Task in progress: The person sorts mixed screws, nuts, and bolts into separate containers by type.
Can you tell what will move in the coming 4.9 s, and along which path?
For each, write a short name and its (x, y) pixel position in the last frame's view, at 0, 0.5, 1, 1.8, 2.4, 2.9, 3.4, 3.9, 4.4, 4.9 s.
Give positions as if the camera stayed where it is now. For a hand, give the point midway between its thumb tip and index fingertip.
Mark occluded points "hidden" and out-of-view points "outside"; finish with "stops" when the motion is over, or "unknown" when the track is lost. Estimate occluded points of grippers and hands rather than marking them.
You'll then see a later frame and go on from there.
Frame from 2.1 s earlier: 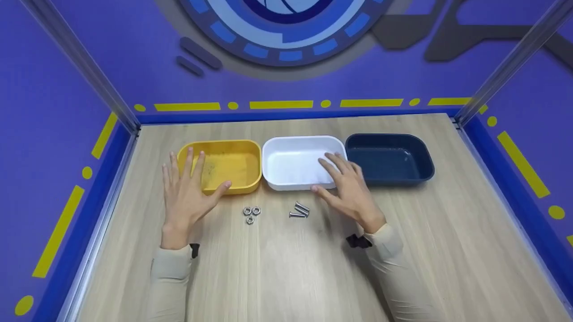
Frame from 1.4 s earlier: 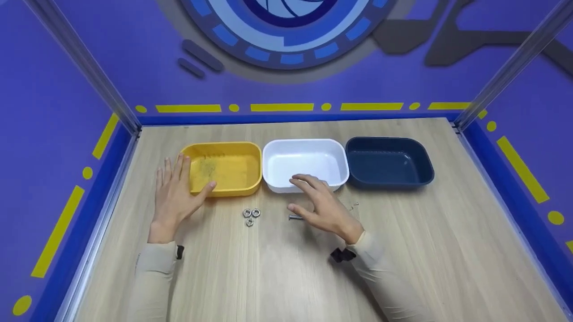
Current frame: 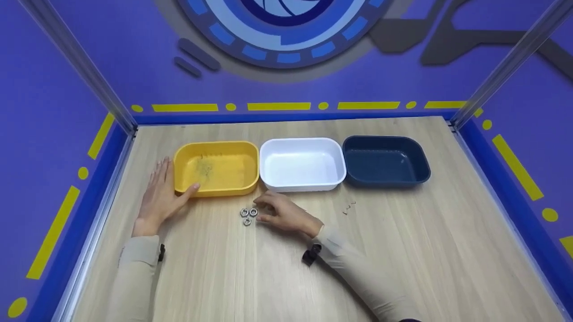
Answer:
silver hex nut: (253, 212) (253, 212) (254, 212) (250, 208) (242, 192) (235, 180) (225, 168) (222, 163) hidden hidden
right hand: (259, 215) (255, 216) (255, 217) (252, 212) (244, 197) (236, 185) (227, 172) (224, 168) stops

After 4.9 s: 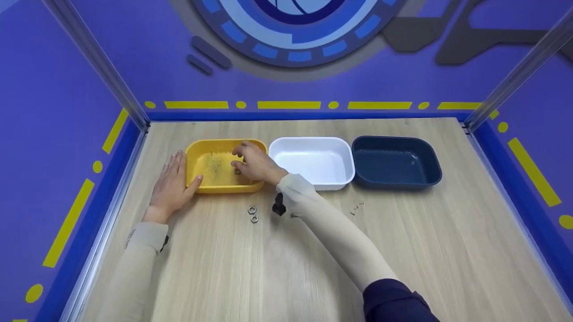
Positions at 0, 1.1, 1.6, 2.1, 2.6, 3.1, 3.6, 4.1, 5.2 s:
silver hex nut: (254, 219) (254, 219) (254, 219) (254, 219) (254, 219) (254, 221) (255, 223) (254, 224) (236, 198)
right hand: (236, 163) (249, 183) (253, 202) (254, 215) (255, 223) (256, 225) (256, 227) (256, 229) (238, 202)

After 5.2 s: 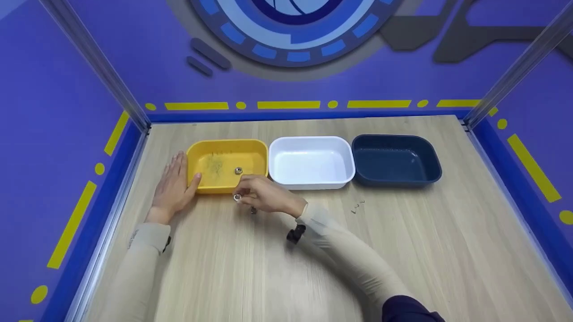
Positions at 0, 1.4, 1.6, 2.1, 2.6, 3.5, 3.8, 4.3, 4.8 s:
silver hex nut: (237, 198) (220, 166) (220, 161) (220, 153) hidden hidden hidden hidden hidden
right hand: (240, 202) (221, 169) (221, 165) (223, 158) (223, 156) (231, 153) (232, 155) (235, 161) (238, 172)

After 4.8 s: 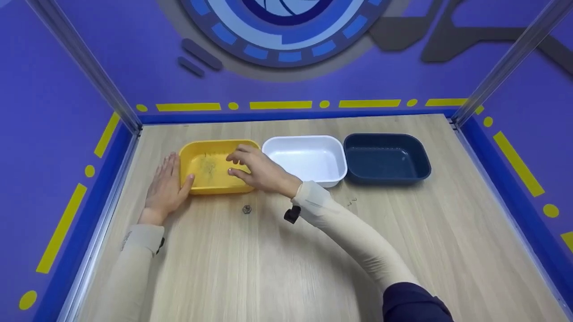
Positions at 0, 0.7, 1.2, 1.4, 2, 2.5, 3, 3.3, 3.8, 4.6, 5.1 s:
silver hex nut: (246, 209) (246, 209) (246, 209) (246, 209) (246, 209) (246, 209) (246, 209) (246, 209) (244, 208) (237, 197) (235, 185)
right hand: (231, 171) (240, 190) (245, 200) (246, 203) (249, 211) (248, 214) (248, 215) (248, 216) (246, 215) (238, 204) (236, 191)

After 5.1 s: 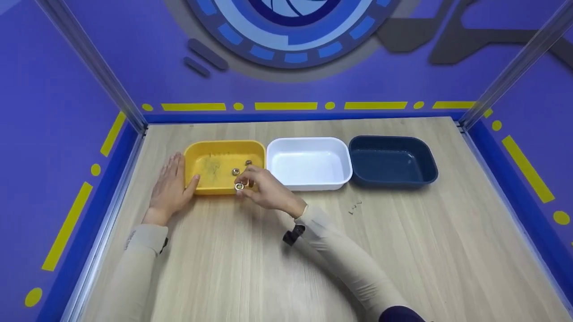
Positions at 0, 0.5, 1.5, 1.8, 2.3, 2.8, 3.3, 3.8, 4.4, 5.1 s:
silver hex nut: (239, 186) (238, 173) (220, 161) (214, 158) (218, 174) stops
right hand: (240, 193) (239, 178) (221, 165) (217, 163) (220, 160) (229, 158) (243, 161) (263, 166) (284, 178) (305, 194)

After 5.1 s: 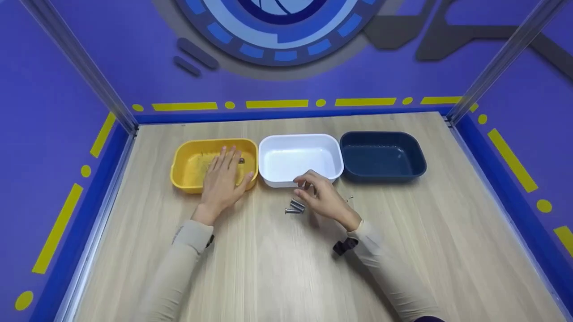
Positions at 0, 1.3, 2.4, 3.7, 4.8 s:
silver bolt: (296, 207) (296, 206) (301, 209) (300, 190) (293, 154)
right hand: (298, 190) (304, 215) (310, 216) (308, 196) (300, 159)

